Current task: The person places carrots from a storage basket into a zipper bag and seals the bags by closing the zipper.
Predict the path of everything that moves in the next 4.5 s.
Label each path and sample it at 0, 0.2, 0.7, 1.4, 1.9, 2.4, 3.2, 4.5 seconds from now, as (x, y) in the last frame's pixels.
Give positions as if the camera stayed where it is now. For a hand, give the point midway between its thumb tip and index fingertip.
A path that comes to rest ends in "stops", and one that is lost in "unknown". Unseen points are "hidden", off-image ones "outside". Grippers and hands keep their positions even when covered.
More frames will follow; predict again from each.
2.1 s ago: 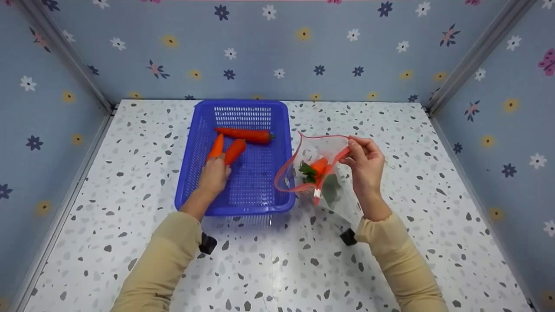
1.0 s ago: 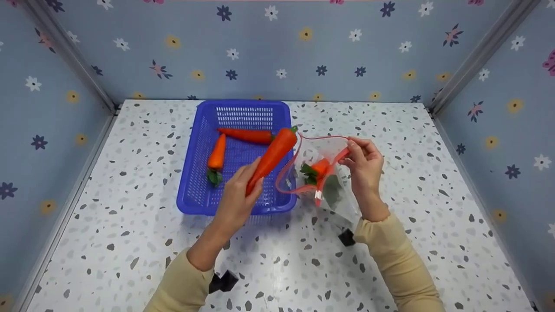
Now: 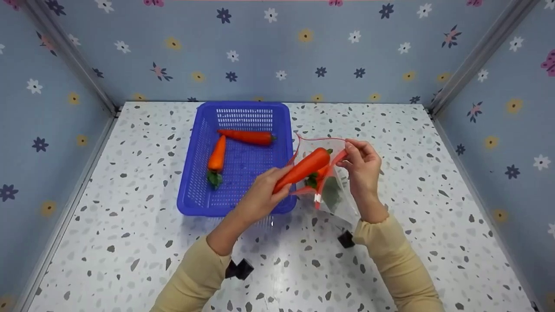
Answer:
large orange carrot: (304, 168) (312, 166) (318, 163) (322, 171) stops
left hand: (286, 172) (293, 170) (303, 162) (301, 150) (277, 124) (247, 120) (218, 136) (225, 152)

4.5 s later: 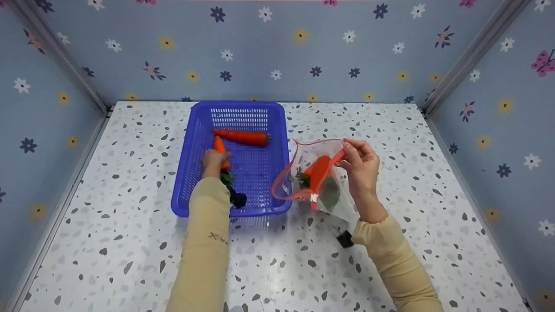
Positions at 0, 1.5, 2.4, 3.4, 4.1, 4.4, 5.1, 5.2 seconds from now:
orange carrot with green leaves: (221, 152) (235, 137) (265, 145) (299, 171) (313, 168) (314, 178) (307, 178) (307, 178)
left hand: (220, 152) (227, 137) (253, 148) (283, 173) (304, 165) (306, 160) (297, 139) (293, 135)

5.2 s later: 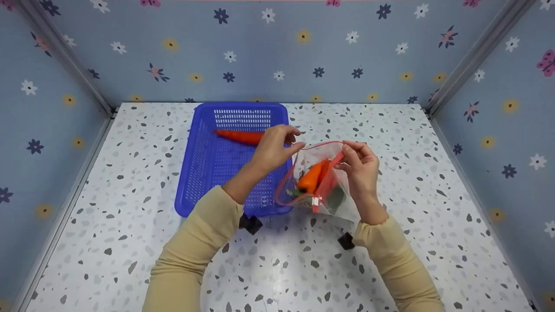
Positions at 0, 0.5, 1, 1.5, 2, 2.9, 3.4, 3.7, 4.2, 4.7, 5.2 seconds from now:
large orange carrot: (245, 137) (245, 137) (245, 137) (245, 137) (248, 133) (253, 143) (260, 132) (263, 124) (273, 121) hidden (295, 130)
clear zipper bag with red seal: (322, 180) (322, 180) (321, 180) (322, 181) (321, 180) (322, 181) (322, 181) (322, 180) (323, 176) (322, 169) (322, 166)
left hand: (296, 136) (274, 124) (256, 123) (247, 132) (250, 137) (244, 145) (248, 136) (250, 131) (259, 129) (265, 130) (277, 137)
right hand: (338, 140) (339, 140) (340, 141) (340, 142) (340, 142) (339, 143) (339, 144) (339, 142) (340, 135) (341, 126) (341, 120)

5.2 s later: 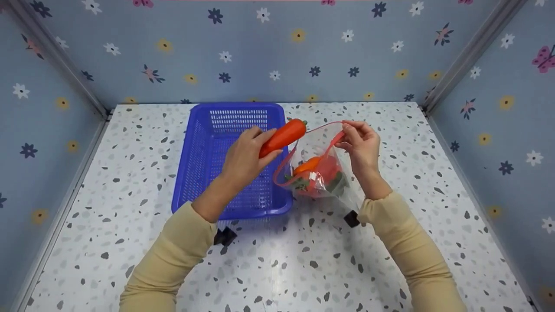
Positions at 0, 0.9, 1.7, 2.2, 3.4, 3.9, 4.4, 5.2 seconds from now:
large orange carrot: (281, 140) (307, 155) (327, 168) (330, 169) (332, 176) hidden hidden hidden
left hand: (273, 138) (302, 155) (312, 143) (294, 134) (286, 136) (279, 126) (278, 125) (270, 127)
right hand: (338, 119) (335, 121) (336, 121) (339, 120) (336, 127) (336, 146) (339, 167) (356, 169)

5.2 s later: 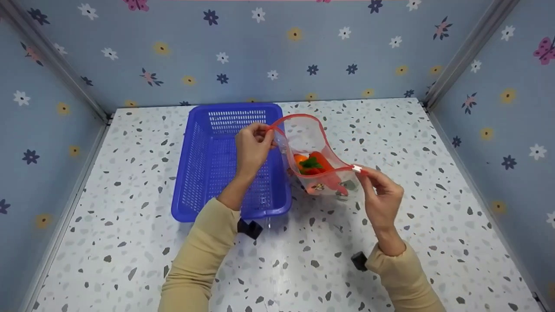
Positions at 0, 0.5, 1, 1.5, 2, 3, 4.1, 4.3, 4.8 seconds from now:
orange carrot with green leaves: (300, 159) (302, 162) (306, 166) (306, 168) (305, 169) (304, 170) hidden hidden hidden
clear zipper bag with red seal: (316, 159) (322, 165) (324, 168) (312, 157) (310, 161) (306, 163) (344, 177) (342, 176) (340, 172)
left hand: (267, 127) (263, 128) (286, 134) (341, 150) (365, 155) (358, 157) (300, 146) (285, 142) (276, 135)
right hand: (353, 168) (363, 163) (366, 164) (364, 164) (362, 165) (367, 159) (398, 144) (401, 142) (398, 136)

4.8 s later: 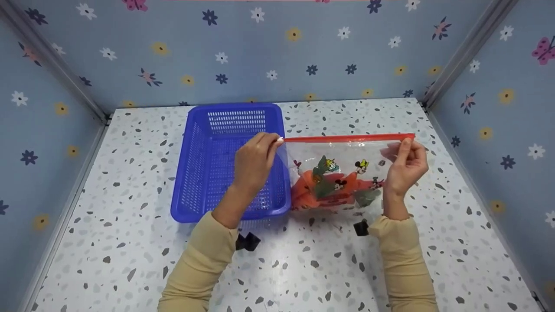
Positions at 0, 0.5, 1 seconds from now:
left hand: (275, 136) (261, 125) unknown

